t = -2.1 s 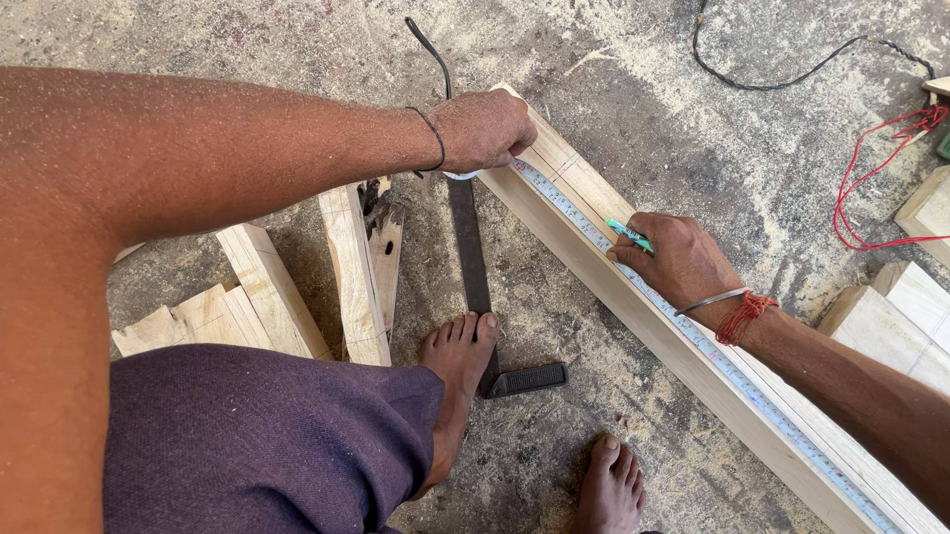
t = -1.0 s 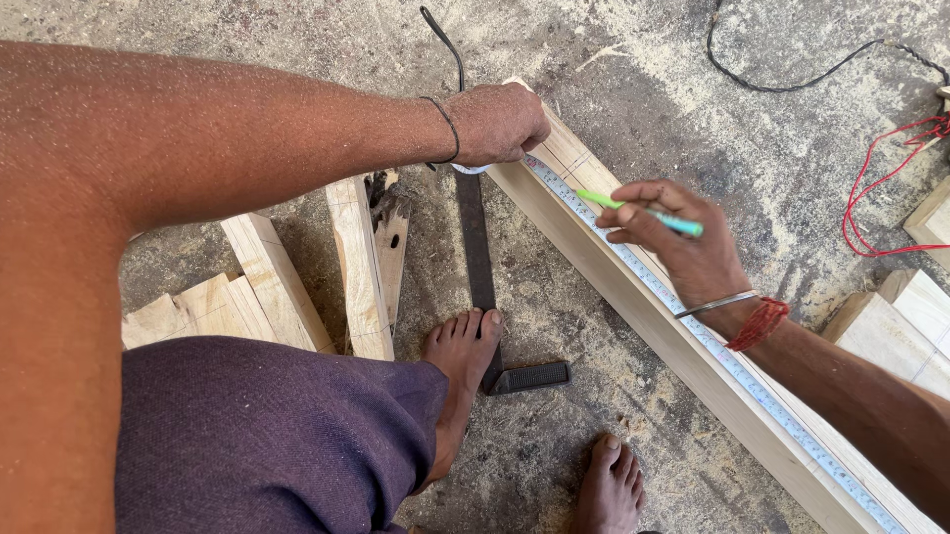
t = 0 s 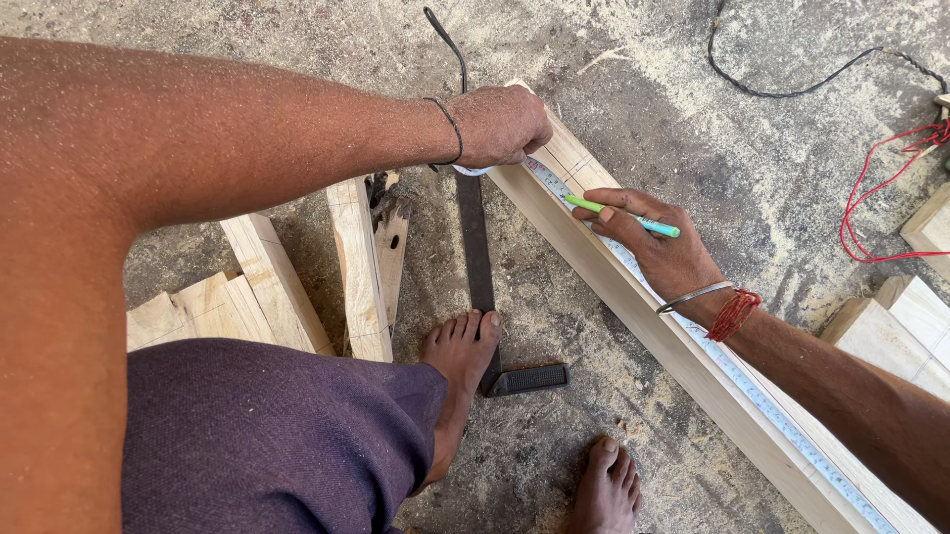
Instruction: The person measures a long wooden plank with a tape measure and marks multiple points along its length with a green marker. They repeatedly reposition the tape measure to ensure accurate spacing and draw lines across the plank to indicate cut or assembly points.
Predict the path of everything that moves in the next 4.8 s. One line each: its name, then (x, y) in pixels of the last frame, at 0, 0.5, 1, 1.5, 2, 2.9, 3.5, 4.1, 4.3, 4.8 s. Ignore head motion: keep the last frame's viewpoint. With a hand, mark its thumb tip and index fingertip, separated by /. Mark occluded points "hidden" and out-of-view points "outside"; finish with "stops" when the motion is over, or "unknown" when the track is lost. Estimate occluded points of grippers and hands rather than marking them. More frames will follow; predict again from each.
blue and white tape measure: (472, 169) (474, 169) (474, 169) (474, 169) (477, 168) (466, 172) (468, 238) (503, 289) (508, 272) (469, 265)
green marker pen: (622, 215) (620, 215) (619, 212) (618, 211) (619, 210) (654, 249) (735, 360) (783, 379) (817, 391) (837, 416)
left hand: (522, 161)/(512, 155) (524, 163)/(515, 155) (523, 164)/(514, 156) (524, 165)/(515, 156) (525, 160)/(518, 155) (519, 160)/(509, 160) (528, 243)/(515, 243) (591, 307)/(564, 294) (597, 292)/(576, 278) (547, 289)/(531, 269)
right hand: (603, 213)/(583, 202) (598, 214)/(580, 201) (595, 215)/(579, 199) (593, 216)/(578, 197) (593, 216)/(578, 196) (627, 249)/(618, 225) (705, 353)/(698, 342) (743, 384)/(737, 366) (773, 387)/(765, 360) (810, 415)/(793, 386)

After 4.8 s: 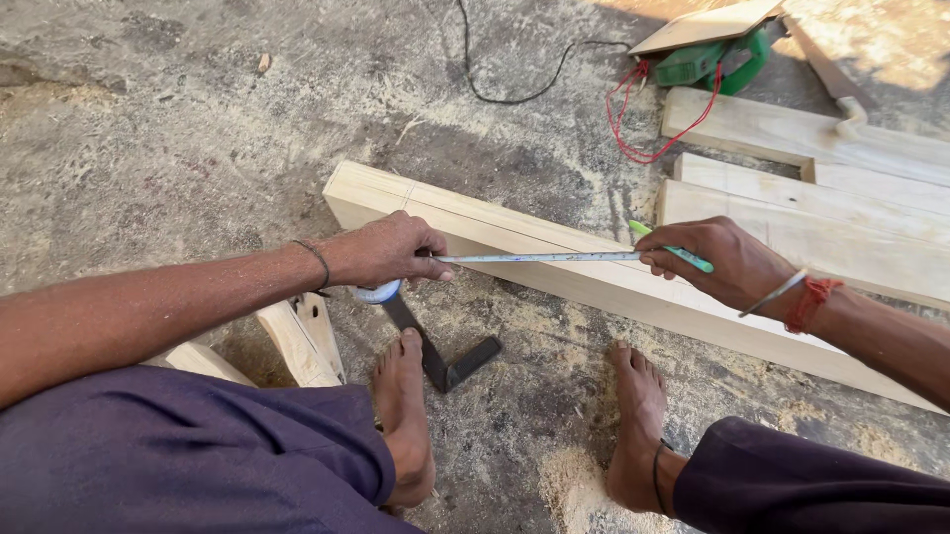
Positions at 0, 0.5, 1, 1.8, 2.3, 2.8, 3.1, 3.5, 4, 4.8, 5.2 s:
blue and white tape measure: (378, 291) (400, 262) (391, 287) (341, 275) (297, 288) (435, 308) (488, 328) (573, 311) (642, 418) (597, 483) (590, 481)
green marker pen: (671, 248) (709, 330) (717, 287) (752, 276) (756, 279) (801, 255) (850, 297) outside outside (917, 444) (911, 440)
left hand: (447, 280)/(432, 276) (456, 270)/(434, 264) (451, 282)/(425, 298) (398, 260)/(376, 278) (370, 269)/(337, 290) (507, 284)/(480, 312) (557, 316)/(521, 334) (652, 300)/(611, 327) (709, 391)/(682, 421) (663, 460)/(634, 479) (656, 459)/(630, 480)
right hand: (652, 255)/(642, 249) (682, 342)/(670, 320) (693, 297)/(683, 292) (710, 265)/(711, 267) (713, 267)/(715, 269) (767, 230)/(760, 261) (822, 260)/(799, 293) outside/(908, 312) outside (914, 467)/(934, 414) (919, 473)/(933, 412)

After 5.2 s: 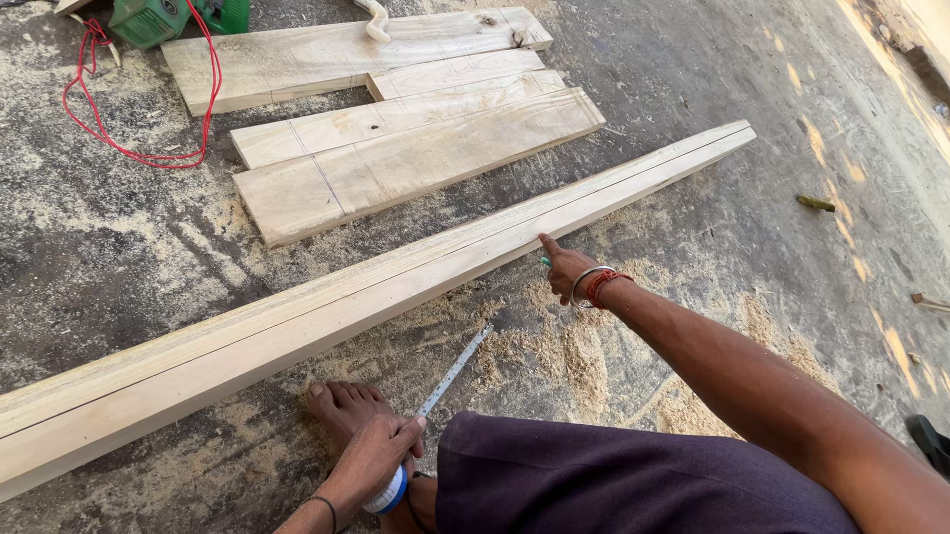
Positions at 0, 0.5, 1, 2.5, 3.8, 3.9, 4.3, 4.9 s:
blue and white tape measure: (386, 491) (387, 490) (386, 491) outside outside outside outside outside
green marker pen: (545, 261) (545, 258) (544, 257) (408, 242) (416, 294) (417, 292) stops
left hand: (421, 419)/(416, 452) (423, 416)/(415, 451) (430, 419)/(419, 423) (137, 342)/(102, 398) (68, 422)/(21, 449) (65, 424)/(21, 451) (66, 424)/(18, 452) (66, 413)/(30, 448)
right hand: (558, 281)/(544, 233) (557, 281)/(545, 234) (556, 277)/(543, 233) (343, 237)/(344, 261) (398, 308)/(399, 303) (400, 308)/(401, 303) (406, 313)/(408, 309) (407, 311)/(411, 308)

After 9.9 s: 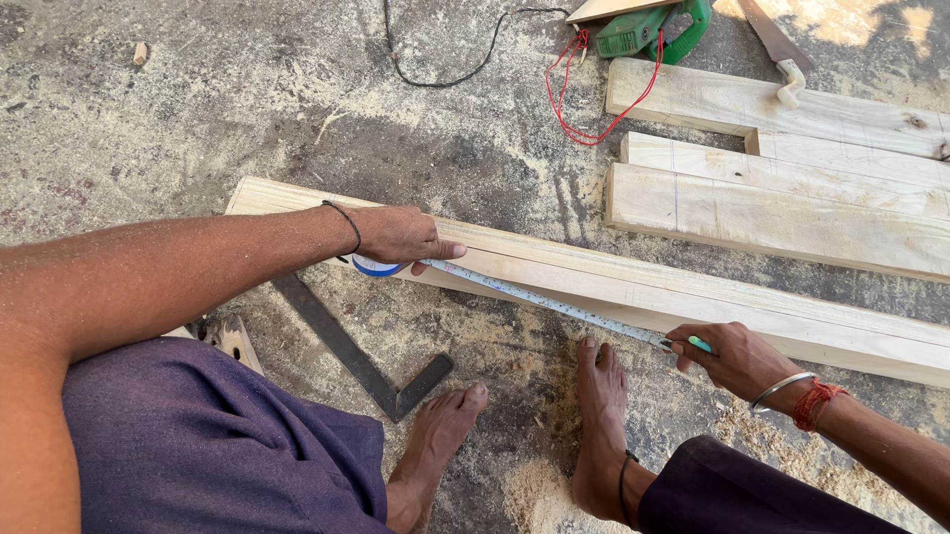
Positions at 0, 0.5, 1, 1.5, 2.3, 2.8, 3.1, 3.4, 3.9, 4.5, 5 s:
blue and white tape measure: (378, 266) (377, 265) (376, 264) (373, 265) (373, 267) (375, 265) (369, 263) (380, 254) (446, 233) (605, 255) (705, 309)
green marker pen: (698, 343) (696, 343) (697, 343) (698, 343) (700, 342) (698, 342) (694, 347) (702, 354) (749, 373) (788, 371) outside
left hand: (460, 253)/(406, 278) (457, 251)/(404, 277) (455, 248)/(406, 275) (456, 247)/(402, 276) (459, 256)/(402, 280) (461, 256)/(408, 278) (446, 272)/(404, 276) (451, 266)/(417, 265) (517, 258)/(483, 244) (680, 289)/(644, 276) (781, 347)/(744, 328)
right hand: (676, 346)/(673, 345) (675, 347)/(673, 345) (675, 346)/(673, 346) (677, 345)/(674, 344) (679, 346)/(677, 346) (674, 344)/(671, 343) (676, 352)/(670, 348) (685, 359)/(680, 358) (731, 380)/(723, 375) (775, 373)/(774, 387) outside

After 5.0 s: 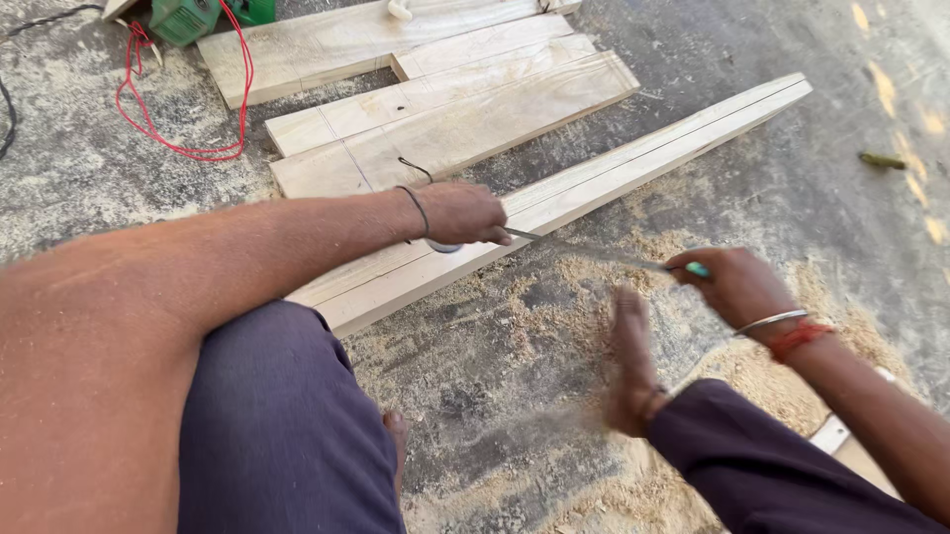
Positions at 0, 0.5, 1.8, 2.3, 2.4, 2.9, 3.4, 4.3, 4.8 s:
blue and white tape measure: (444, 245) (533, 189) (327, 147) (538, 72) (557, 79) (654, 124) (543, 149) (512, 219) (598, 151)
green marker pen: (695, 268) (721, 205) (469, 267) (598, 194) (639, 196) (858, 114) (831, 71) (643, 54) (707, 49)
left hand: (509, 242)/(479, 241) (574, 178)/(557, 186) (336, 153)/(304, 154) (557, 79)/(546, 79) (584, 77)/(574, 81) (675, 119)/(664, 124) (587, 114)/(565, 135) (419, 228)/(410, 245) (600, 124)/(586, 143)
right hand: (673, 277)/(667, 269) (703, 217)/(701, 215) (465, 282)/(466, 305) (580, 188)/(566, 201) (618, 189)/(604, 198) (825, 124)/(821, 129) (812, 90)/(812, 101) (634, 60)/(627, 63) (687, 65)/(680, 70)

